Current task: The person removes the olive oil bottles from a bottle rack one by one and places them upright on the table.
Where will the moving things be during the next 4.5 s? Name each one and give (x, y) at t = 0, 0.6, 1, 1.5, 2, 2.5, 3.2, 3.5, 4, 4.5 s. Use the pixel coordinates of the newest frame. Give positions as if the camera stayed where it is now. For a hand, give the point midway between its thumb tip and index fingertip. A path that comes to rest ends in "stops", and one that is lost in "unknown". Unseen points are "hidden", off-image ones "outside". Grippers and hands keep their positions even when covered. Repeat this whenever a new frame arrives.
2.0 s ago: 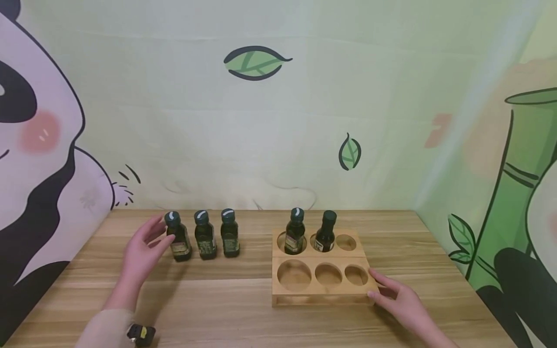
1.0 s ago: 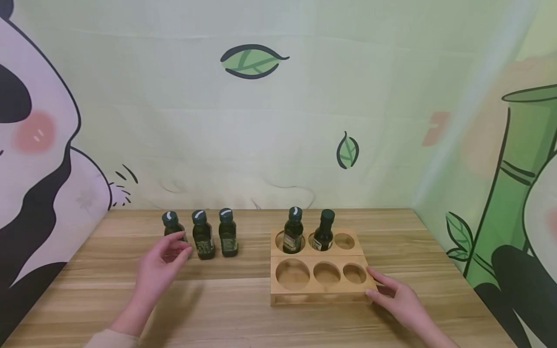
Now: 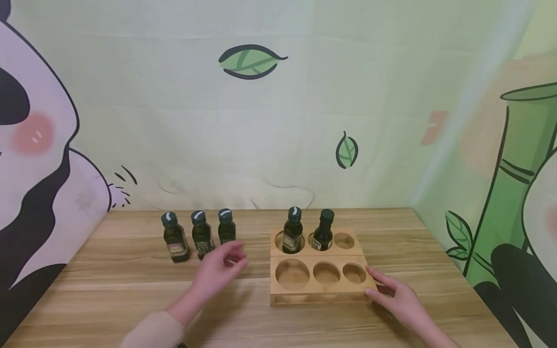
dark green olive oil bottle with white-marked cap: (292, 231) (292, 231) (292, 231) (292, 231) (292, 231) (293, 232) (292, 227) (290, 223) (277, 227) (260, 233)
left hand: (246, 247) (269, 230) (279, 221) (288, 211) (294, 210) (294, 210) (292, 206) (289, 202) (277, 203) (261, 209)

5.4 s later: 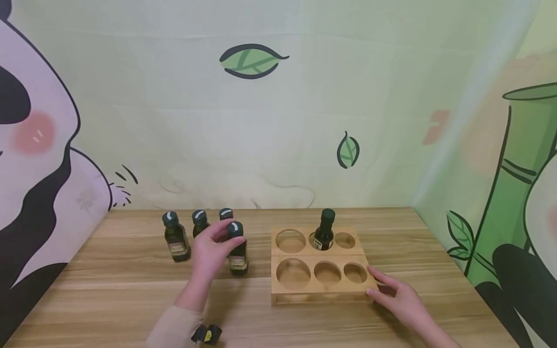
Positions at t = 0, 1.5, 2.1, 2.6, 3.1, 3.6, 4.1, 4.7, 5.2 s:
dark green olive oil bottle with white-marked cap: (238, 249) (225, 258) stops
left hand: (240, 225) (227, 235) (223, 237) (212, 245) (223, 249) (242, 254) (266, 253) (294, 235) (311, 227)

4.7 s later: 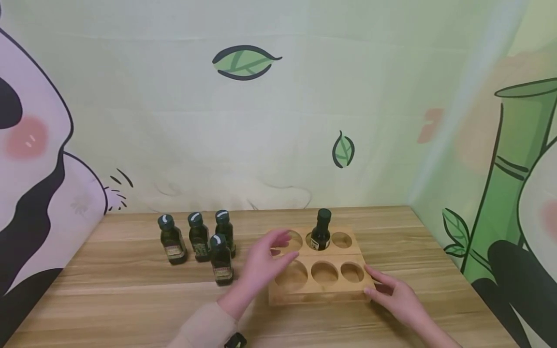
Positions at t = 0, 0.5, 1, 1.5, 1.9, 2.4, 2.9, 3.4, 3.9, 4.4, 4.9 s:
dark round olive oil bottle with plain cap: (321, 230) (321, 230) (321, 230) (321, 230) (321, 230) (321, 230) (319, 229) (319, 227) (317, 231) (310, 241) (293, 248)
left hand: (291, 235) (307, 227) (312, 216) (319, 213) (319, 212) (319, 212) (316, 209) (315, 205) (313, 207) (307, 214) (290, 220)

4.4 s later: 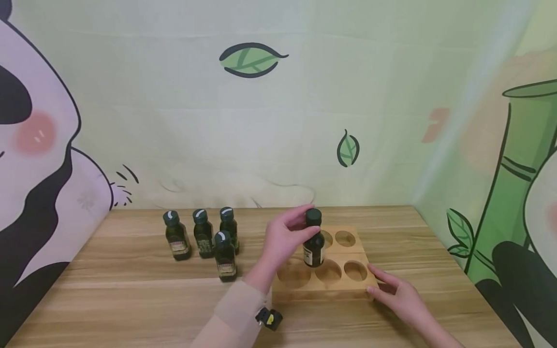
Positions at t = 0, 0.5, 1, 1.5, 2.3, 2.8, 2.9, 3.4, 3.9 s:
dark round olive oil bottle with plain cap: (313, 239) (297, 245) (280, 252) (260, 258) (223, 273) (196, 276) (192, 275) (194, 267) (198, 265)
left hand: (311, 213) (295, 218) (279, 225) (259, 230) (224, 244) (199, 250) (195, 250) (196, 241) (200, 240)

